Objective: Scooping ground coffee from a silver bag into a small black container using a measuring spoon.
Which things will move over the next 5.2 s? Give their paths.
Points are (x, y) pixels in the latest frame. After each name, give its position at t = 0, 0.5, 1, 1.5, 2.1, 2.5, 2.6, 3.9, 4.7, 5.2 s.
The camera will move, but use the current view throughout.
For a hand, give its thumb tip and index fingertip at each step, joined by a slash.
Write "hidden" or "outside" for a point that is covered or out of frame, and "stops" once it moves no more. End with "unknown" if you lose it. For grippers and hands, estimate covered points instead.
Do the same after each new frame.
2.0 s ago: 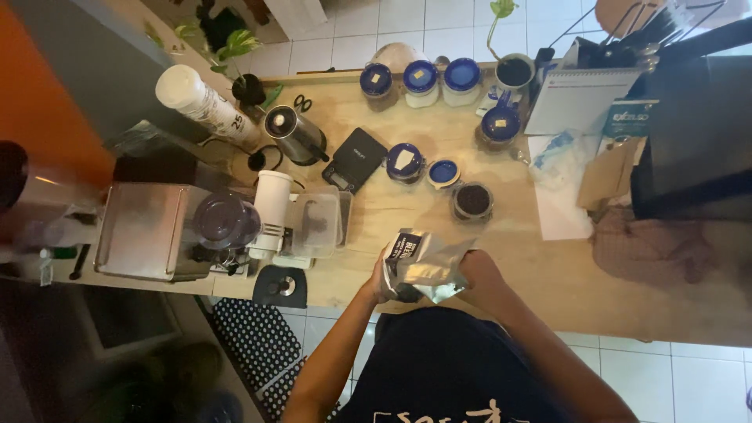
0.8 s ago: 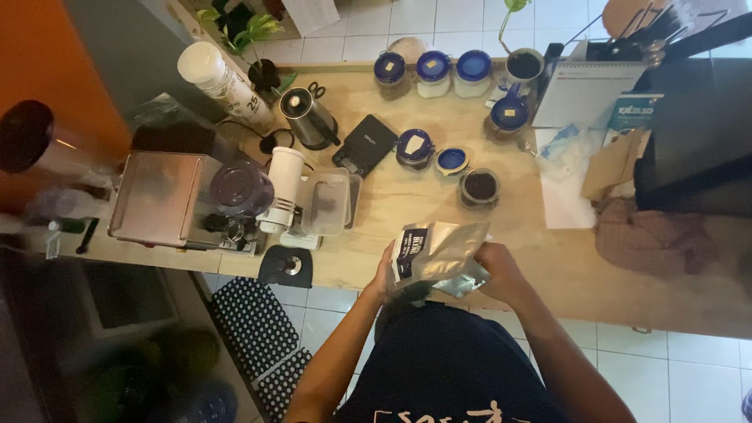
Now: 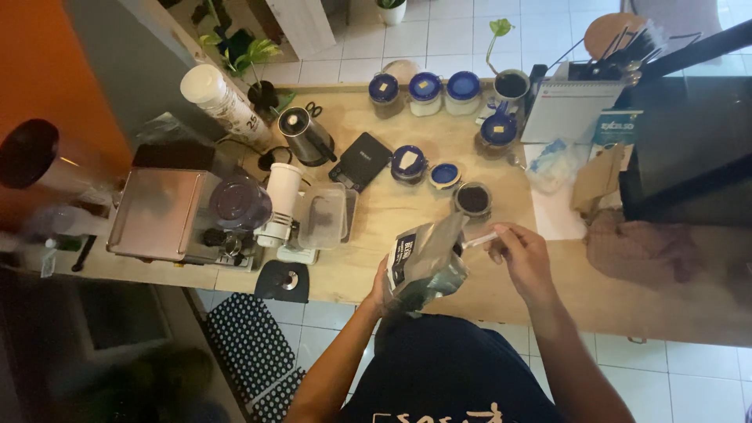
silver coffee bag: (424, 266) (426, 260) (409, 245) (405, 229) (431, 249) (430, 241) (429, 243) (412, 242) (419, 249) (419, 242)
metal measuring spoon: (479, 241) (492, 224) (516, 198) (496, 203) hidden hidden hidden (502, 194) (484, 206) (487, 198)
left hand: (385, 249)/(408, 254) (385, 247)/(409, 252) (381, 241)/(408, 240) (395, 225)/(415, 224) (385, 213)/(401, 228) (388, 207)/(409, 224) (389, 206)/(410, 224) (379, 229)/(403, 237) (380, 239)/(405, 245) (385, 230)/(408, 237)
right hand: (501, 228)/(489, 229) (525, 213)/(513, 214) (549, 197)/(539, 195) (503, 211)/(497, 206) (459, 211)/(464, 213) (446, 222)/(453, 219) (447, 230)/(454, 225) (521, 196)/(515, 195) (487, 208)/(482, 209) (494, 205)/(490, 209)

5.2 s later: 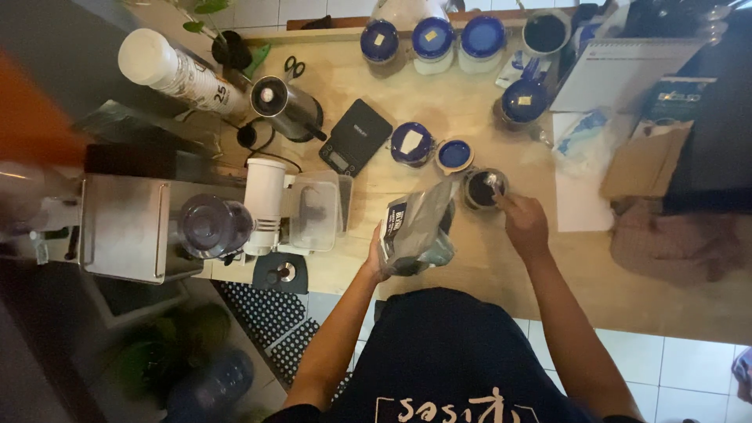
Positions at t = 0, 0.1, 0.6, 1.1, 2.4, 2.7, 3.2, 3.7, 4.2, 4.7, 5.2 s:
silver coffee bag: (417, 229) (416, 229) (399, 239) (392, 254) (405, 270) (402, 255) (415, 250) (411, 260) (413, 256) (393, 241) (378, 228)
metal measuring spoon: (497, 192) (498, 193) (496, 210) (464, 262) hidden (442, 274) (509, 230) (514, 179) (493, 177) (478, 182) (483, 195)
left hand: (379, 219)/(406, 221) (378, 217)/(407, 219) (384, 239)/(403, 233) (364, 246)/(390, 239) (356, 239)/(382, 246) (359, 234)/(386, 238) (383, 241)/(405, 243) (399, 243)/(421, 239) (351, 254)/(375, 248) (364, 236)/(392, 228) (356, 217)/(390, 210)
right hand: (504, 200)/(499, 205) (506, 202)/(496, 203) (508, 227)/(501, 226) (513, 271)/(502, 269) (427, 294)/(432, 301) (457, 271)/(447, 264) (552, 230)/(535, 224) (540, 182)/(528, 178) (507, 182)/(500, 178) (490, 196)/(479, 188) (504, 205)/(497, 203)

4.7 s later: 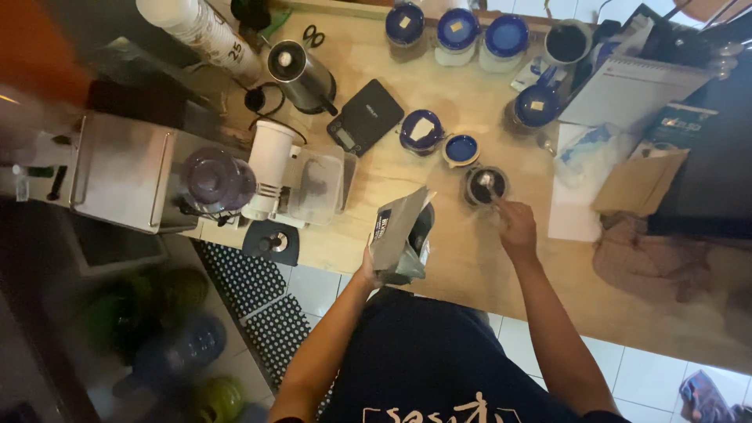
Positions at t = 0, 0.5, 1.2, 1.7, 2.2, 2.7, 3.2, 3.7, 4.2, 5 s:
silver coffee bag: (401, 239) (390, 224) (419, 243) (423, 240) (416, 232) (409, 231) (411, 227) (411, 221) (417, 239) (412, 255)
metal measuring spoon: (493, 194) (501, 208) hidden hidden (487, 222) (510, 203) (502, 202) (510, 194) (449, 244) hidden
left hand: (372, 229)/(401, 226) (370, 209)/(404, 207) (376, 213)/(397, 220) (376, 205)/(399, 218) (373, 204)/(393, 215) (376, 205)/(395, 215) (381, 202)/(402, 212) (379, 199)/(400, 209) (381, 214)/(398, 226) (377, 215)/(395, 228)
right hand: (503, 209)/(494, 200) (520, 220)/(513, 218) (424, 273)/(438, 254) (459, 251)/(453, 258) (521, 220)/(512, 218) (531, 216)/(525, 211) (513, 212)/(508, 215) (538, 210)/(525, 208) (455, 239)/(449, 243) (411, 269)/(426, 277)

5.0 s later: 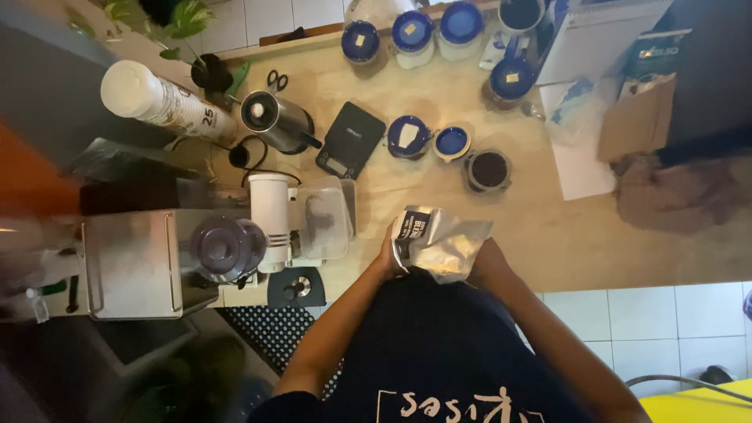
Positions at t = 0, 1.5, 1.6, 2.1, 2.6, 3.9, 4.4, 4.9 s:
silver coffee bag: (438, 243) (419, 222) (421, 219) (424, 195) (424, 187) (429, 204) stops
metal measuring spoon: hidden (507, 166) (503, 168) (492, 144) (515, 137) (491, 182) (513, 146) (524, 134)
left hand: (391, 217)/(412, 223) (383, 210)/(403, 212) (385, 206)/(407, 208) (392, 183)/(413, 190) (396, 178)/(416, 189) (387, 192)/(408, 196) stops
right hand: (446, 259)/(463, 262) (520, 176)/(512, 173) (517, 178)/(508, 173) (515, 146)/(504, 141) (540, 148)/(534, 149) (517, 172)/(508, 171) (542, 144)/(535, 142) (553, 138)/(542, 140)

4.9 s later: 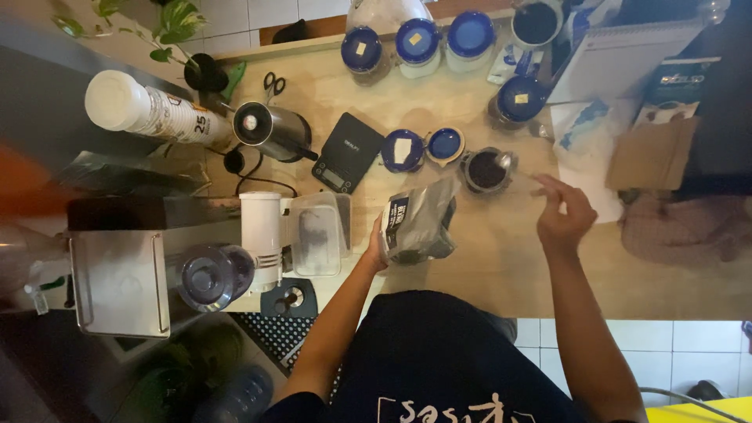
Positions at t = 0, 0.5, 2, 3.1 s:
silver coffee bag: (418, 222) (429, 227) (405, 223) (433, 267)
metal measuring spoon: (519, 170) hidden (543, 169) (527, 289)
left hand: (380, 211)/(402, 214) (383, 209)/(405, 215) (371, 213)/(392, 213) (422, 224)/(416, 230)
right hand: (549, 181)/(538, 180) (460, 240)/(459, 240) (562, 188)/(556, 180) (456, 328)/(440, 299)

